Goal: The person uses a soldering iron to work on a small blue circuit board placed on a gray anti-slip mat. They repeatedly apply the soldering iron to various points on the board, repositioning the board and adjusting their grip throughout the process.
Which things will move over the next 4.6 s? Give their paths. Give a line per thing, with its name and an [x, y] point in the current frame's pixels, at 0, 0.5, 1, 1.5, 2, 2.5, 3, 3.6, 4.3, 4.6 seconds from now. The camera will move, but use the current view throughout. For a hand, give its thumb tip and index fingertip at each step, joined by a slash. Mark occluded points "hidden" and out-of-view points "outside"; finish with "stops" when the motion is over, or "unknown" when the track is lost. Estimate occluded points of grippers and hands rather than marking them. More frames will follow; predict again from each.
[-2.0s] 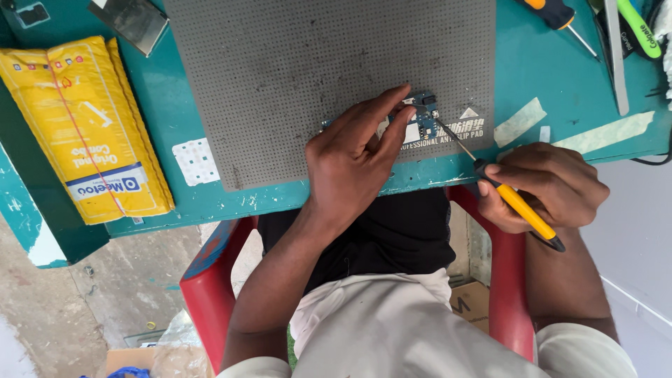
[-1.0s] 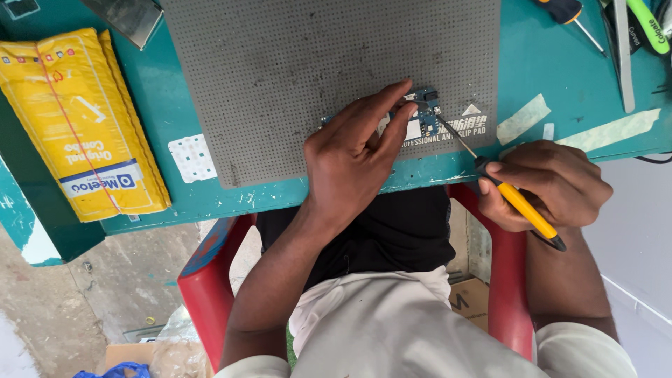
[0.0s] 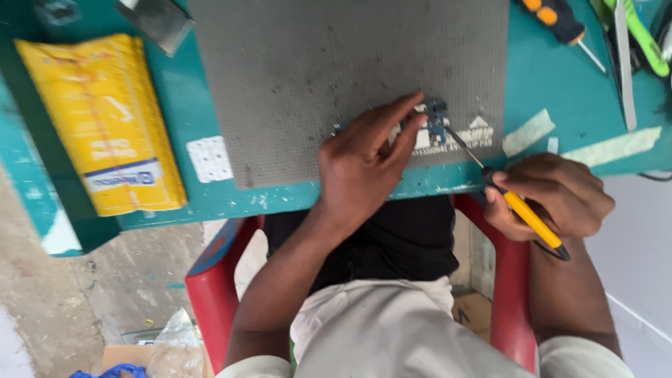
yellow-handled soldering iron: [517, 204] [523, 209] [524, 208] [530, 203] [527, 194] [527, 193] [524, 191] stops
blue phone circuit board with screen: [430, 124] [435, 144] [436, 140] [435, 132] [436, 118] [441, 114] [441, 112] [442, 119] stops
left hand: [421, 122]/[417, 95] [427, 139]/[422, 110] [428, 134]/[423, 103] [427, 124]/[422, 95] [425, 117]/[422, 93] [429, 115]/[429, 92] [430, 115]/[430, 95] [431, 119]/[432, 100] [434, 123]/[435, 106] [433, 123]/[437, 106]
right hand: [491, 176]/[508, 175] [499, 187]/[514, 183] [496, 185]/[514, 179] [504, 175]/[521, 172] [503, 169]/[524, 166] [502, 166]/[522, 162] [493, 165]/[515, 164] stops

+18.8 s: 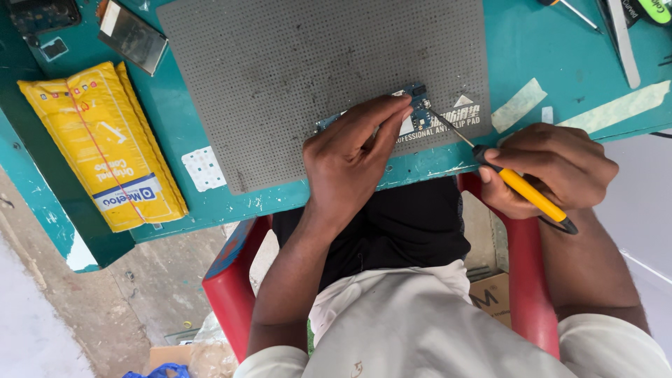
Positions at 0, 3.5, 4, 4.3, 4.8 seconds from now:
yellow-handled soldering iron: [511, 180] [532, 192] [533, 189] [532, 190] [524, 175]
blue phone circuit board with screen: [416, 113] [379, 116] stops
right hand: [478, 156]/[498, 154] [499, 170]/[522, 167] [504, 171]/[524, 166] [504, 166]/[520, 164] [493, 153]/[515, 149]

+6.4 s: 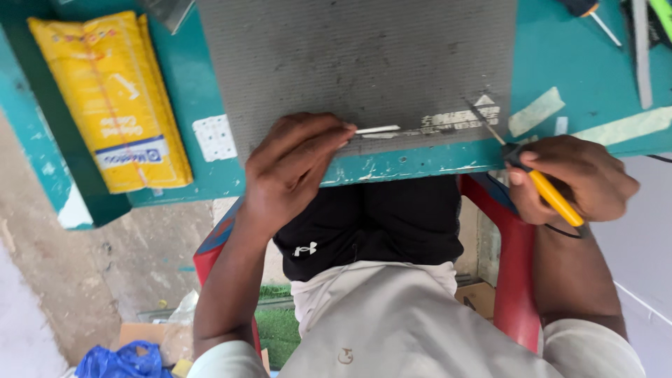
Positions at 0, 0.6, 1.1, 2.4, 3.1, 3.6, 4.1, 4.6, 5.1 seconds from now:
yellow-handled soldering iron: [539, 181] [548, 181] [548, 176] [555, 178] [559, 174] [552, 179] [553, 176] [556, 172] [561, 172]
blue phone circuit board with screen: [376, 131] [376, 102] [357, 90] [366, 89] [378, 92] [370, 90] [359, 63] [378, 53] [383, 61]
left hand: [345, 146]/[348, 128] [321, 94]/[325, 92] [299, 77]/[319, 41] [383, 174]/[354, 149] [313, 102]/[347, 64] [315, 98]/[347, 41] [316, 59]/[330, 26] [364, 49]/outside [372, 157]/[368, 10]
right hand: [509, 157]/[531, 152] [517, 157]/[539, 152] [519, 157]/[540, 148] [530, 162]/[551, 149] [535, 161]/[558, 147] [525, 163]/[550, 148] [526, 156]/[547, 143] [533, 155]/[553, 142] [536, 158]/[558, 142]

